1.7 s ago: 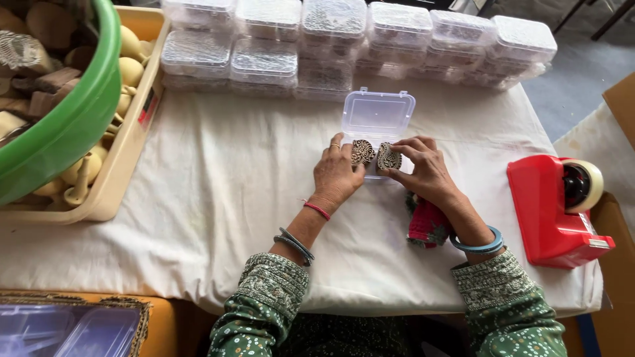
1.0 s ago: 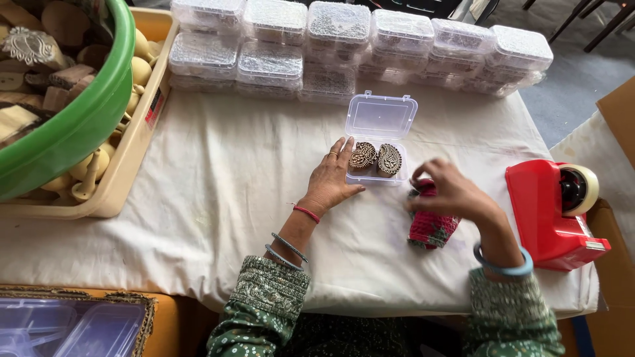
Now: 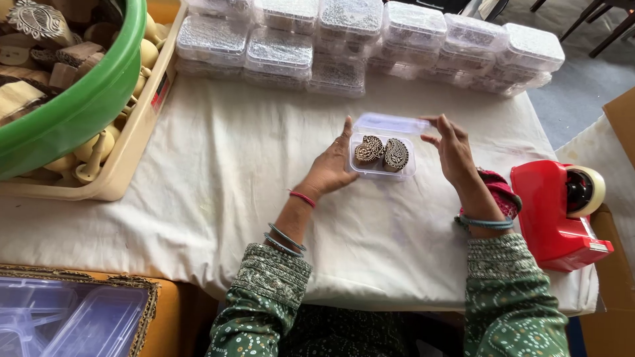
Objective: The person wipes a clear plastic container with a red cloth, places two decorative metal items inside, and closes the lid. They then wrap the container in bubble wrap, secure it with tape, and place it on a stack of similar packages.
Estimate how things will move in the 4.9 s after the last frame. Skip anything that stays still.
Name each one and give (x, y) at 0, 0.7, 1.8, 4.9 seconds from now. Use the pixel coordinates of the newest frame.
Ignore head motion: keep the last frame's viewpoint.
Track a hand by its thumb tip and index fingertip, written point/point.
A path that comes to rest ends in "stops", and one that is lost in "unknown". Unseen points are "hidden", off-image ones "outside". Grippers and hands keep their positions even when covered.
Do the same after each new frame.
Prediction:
clear plastic hinged container: (383, 151) (387, 153) (386, 153) (353, 144)
left hand: (358, 178)/(346, 117) (360, 165)/(358, 139) (365, 180)/(356, 143) outside
right hand: (443, 117)/(423, 119) (416, 154)/(406, 156) (403, 169)/(406, 140) (355, 141)/(357, 119)

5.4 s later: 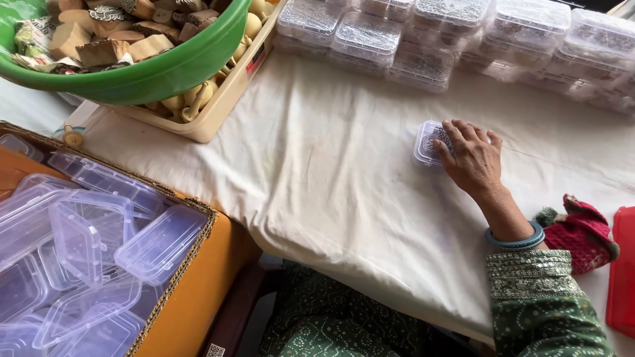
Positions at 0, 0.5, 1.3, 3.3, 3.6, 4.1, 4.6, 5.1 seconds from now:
clear plastic hinged container: (435, 144) (429, 140) (451, 149) stops
clear plastic wrap sheet: hidden hidden (251, 197) (439, 109) (475, 85) (483, 79) (433, 91) (418, 93)
crumpled bundle of plastic wrap: hidden hidden (65, 159) outside (32, 240) (32, 240) hidden hidden
right hand: (437, 142)/(447, 122) (435, 141)/(444, 121) (305, 168)/(302, 152) (502, 38)/(496, 36) (533, 67)/(526, 60) (540, 77)/(545, 76) (549, 91)/(576, 74) (464, 130)/(466, 115)

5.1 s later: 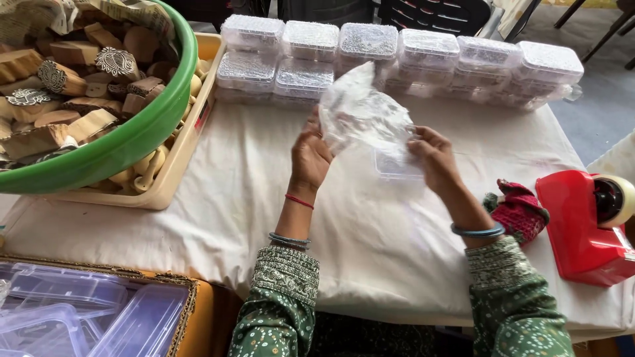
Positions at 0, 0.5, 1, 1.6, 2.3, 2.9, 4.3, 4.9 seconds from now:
clear plastic wrap sheet: (365, 119) (402, 140) (389, 147) (428, 112) (425, 119) (421, 142) (395, 172) (404, 167)
left hand: (319, 129)/(329, 112) (331, 137)/(329, 120) (323, 147)/(320, 132) (387, 159)/(355, 116) (331, 109)/(333, 104) (351, 121)/(330, 109) (339, 148)/(342, 146) (362, 165)/(358, 154)
right hand: (412, 142)/(409, 129) (475, 131)/(477, 130) (443, 158)/(460, 138) (472, 140)/(463, 139) (516, 149)/(510, 122) (468, 155)/(458, 145) (434, 148)/(450, 124) (448, 141)/(454, 137)

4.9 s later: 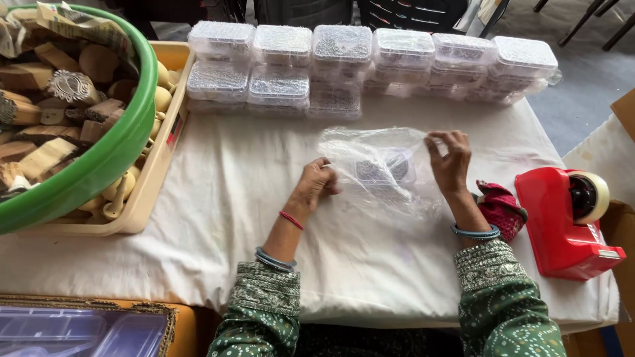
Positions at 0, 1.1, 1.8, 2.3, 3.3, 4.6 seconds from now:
clear plastic hinged container: (383, 170) (383, 170) (383, 170) (383, 170) (371, 164) (405, 168)
carved paisley printing block: (397, 165) (397, 165) (397, 165) hidden hidden (422, 177)
clear plastic wrap sheet: (381, 171) (387, 167) (395, 174) (391, 175) (378, 166) (396, 172)
left hand: (339, 171)/(336, 160) (305, 152)/(304, 139) (357, 136)/(350, 120) (343, 161)/(322, 142) (317, 145)/(295, 128) (353, 142)/(363, 143)
right hand: (423, 142)/(428, 137) (404, 188)/(401, 188) (416, 215)/(406, 208) (414, 139)/(428, 126) (373, 175)/(379, 142) (453, 144)/(432, 162)

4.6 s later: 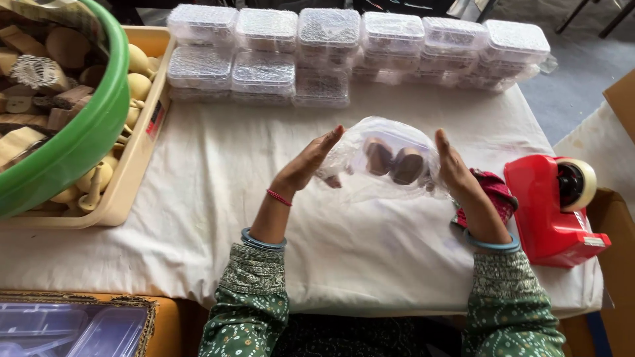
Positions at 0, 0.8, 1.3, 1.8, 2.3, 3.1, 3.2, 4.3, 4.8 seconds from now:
clear plastic hinged container: (389, 157) (374, 164) (378, 164) (378, 162) (371, 160) (371, 160) (377, 162) stops
carved paisley printing block: (378, 157) hidden hidden hidden (363, 160) (364, 161) hidden hidden hidden
carved paisley printing block: (407, 166) (384, 166) (388, 167) (388, 166) (385, 164) (387, 164) stops
clear plastic wrap sheet: (381, 161) (362, 152) (369, 167) (362, 163) (374, 162) stops
left hand: (336, 129)/(348, 131) (358, 166)/(365, 145) (364, 186)/(367, 156) (370, 185)/(369, 156) (337, 141)/(333, 117) (335, 141)/(345, 133) (353, 154)/(362, 146) (371, 167)/(372, 169) (372, 168)/(373, 170)
right hand: (439, 132)/(419, 150) (413, 161)/(402, 143) (431, 137)/(433, 136) (392, 154)/(403, 123) (392, 161)/(393, 151) (390, 167)/(391, 154) (398, 163)/(399, 156) (404, 209)/(402, 202) (396, 203)/(395, 195)

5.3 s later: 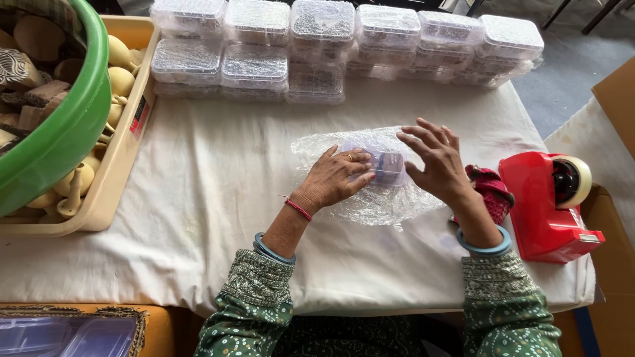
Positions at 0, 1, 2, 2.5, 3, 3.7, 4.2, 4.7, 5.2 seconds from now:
clear plastic wrap sheet: (373, 174) (370, 178) (364, 163) (371, 159) (356, 151) (369, 153) (368, 157) (364, 163) (363, 170)
left hand: (372, 176)/(369, 169) (360, 170)/(366, 169) (377, 177)/(366, 179) (366, 164)/(357, 163) (288, 111)/(286, 114) (387, 173)/(385, 145) (390, 162)/(375, 132) (375, 153)/(369, 140) (357, 152)/(357, 144)
right hand: (403, 163)/(399, 138) (415, 193)/(418, 178) (399, 179)/(402, 172) (395, 149)/(400, 145) (397, 146)/(404, 150) (397, 139)/(403, 143) (395, 140)/(401, 136) (395, 142)/(390, 145) (417, 147)/(421, 137)

